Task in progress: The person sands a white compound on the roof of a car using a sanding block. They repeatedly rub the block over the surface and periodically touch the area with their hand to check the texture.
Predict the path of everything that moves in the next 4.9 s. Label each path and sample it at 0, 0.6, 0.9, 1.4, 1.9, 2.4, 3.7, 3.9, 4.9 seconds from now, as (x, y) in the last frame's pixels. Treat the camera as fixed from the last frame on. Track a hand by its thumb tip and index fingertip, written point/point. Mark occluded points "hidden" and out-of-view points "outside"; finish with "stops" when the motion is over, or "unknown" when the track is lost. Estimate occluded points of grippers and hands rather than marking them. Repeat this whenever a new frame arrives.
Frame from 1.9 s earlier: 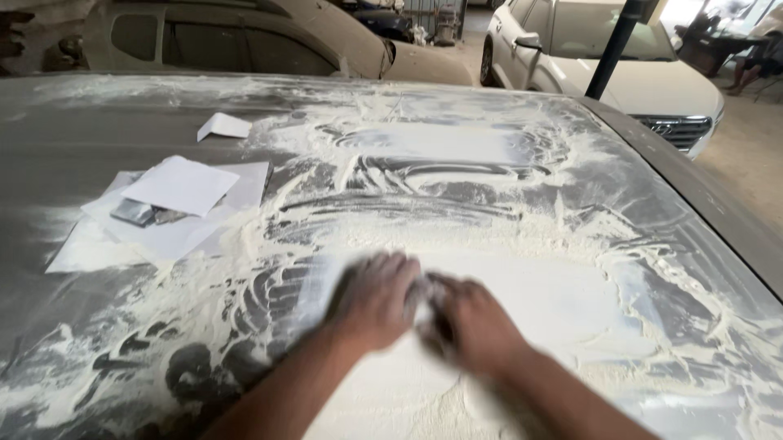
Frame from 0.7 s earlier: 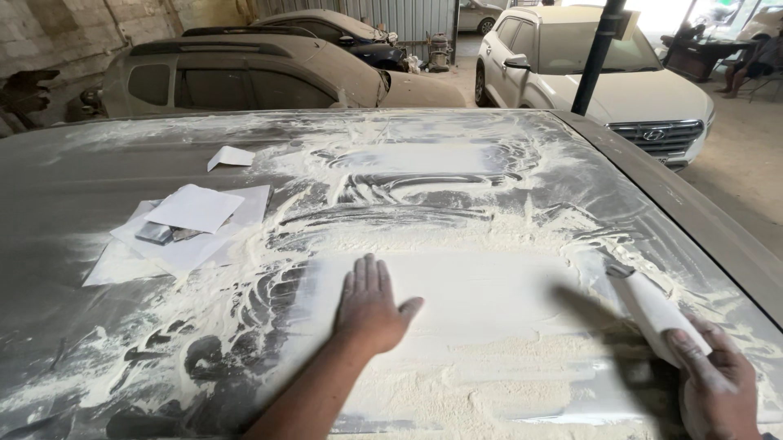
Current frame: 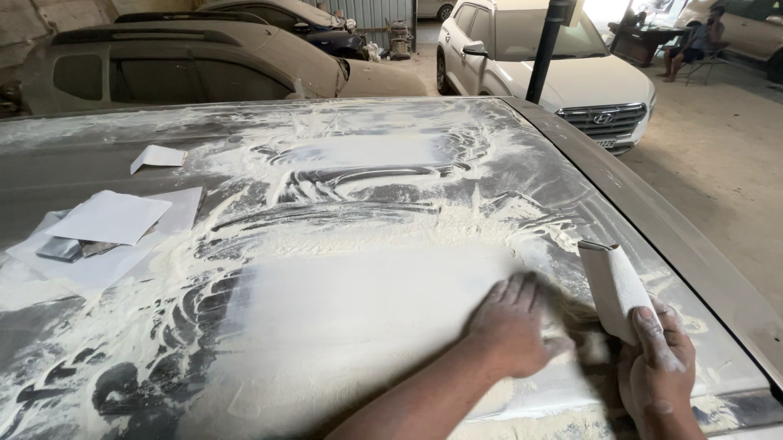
sanding block wrapped in sandpaper: (618, 293) (613, 285) (609, 285) (602, 285) (474, 293) (329, 315) (336, 324) (336, 326) (335, 332)
left hand: (571, 337)/(538, 275) (297, 311)/(262, 275) (319, 304)/(267, 275) (517, 319)/(471, 267) (452, 317)/(418, 263) (334, 346)/(307, 283) (334, 368)/(316, 293) (336, 372)/(313, 293) (325, 363)/(314, 301)
right hand: (646, 312)/(637, 296) (639, 306)/(635, 294) (634, 305)/(631, 296) (625, 302)/(623, 293) (494, 316)/(492, 290) (340, 338)/(338, 288) (363, 352)/(356, 300) (362, 355)/(356, 308) (346, 371)/(345, 289)

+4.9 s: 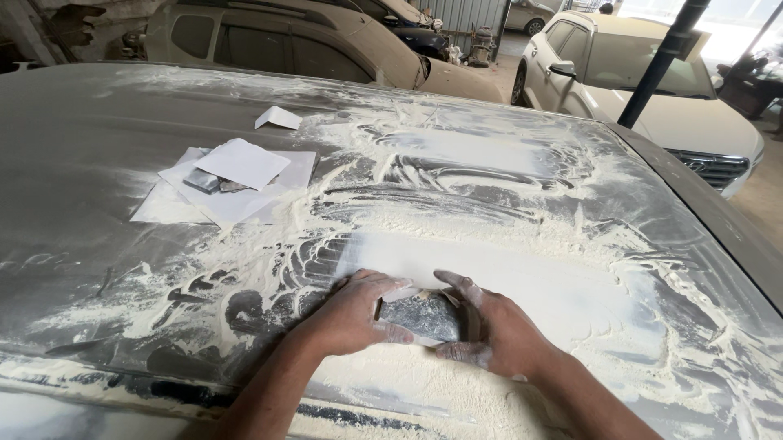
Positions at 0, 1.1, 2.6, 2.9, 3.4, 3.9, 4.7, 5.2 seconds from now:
sanding block wrapped in sandpaper: (422, 317) (403, 253) (390, 235) (393, 285) (395, 288) (389, 297) (382, 253) (399, 258)
left hand: (409, 343)/(403, 283) (399, 271)/(395, 225) (383, 250)/(379, 210) (382, 308)/(387, 266) (385, 306)/(393, 263) (377, 316)/(384, 270) (379, 268)/(375, 225) (395, 276)/(394, 232)
right hand: (431, 356)/(438, 279) (422, 280)/(423, 242) (413, 254)/(407, 218) (420, 309)/(411, 258) (424, 320)/(418, 269) (417, 321)/(408, 268) (404, 277)/(402, 234) (424, 289)/(417, 242)

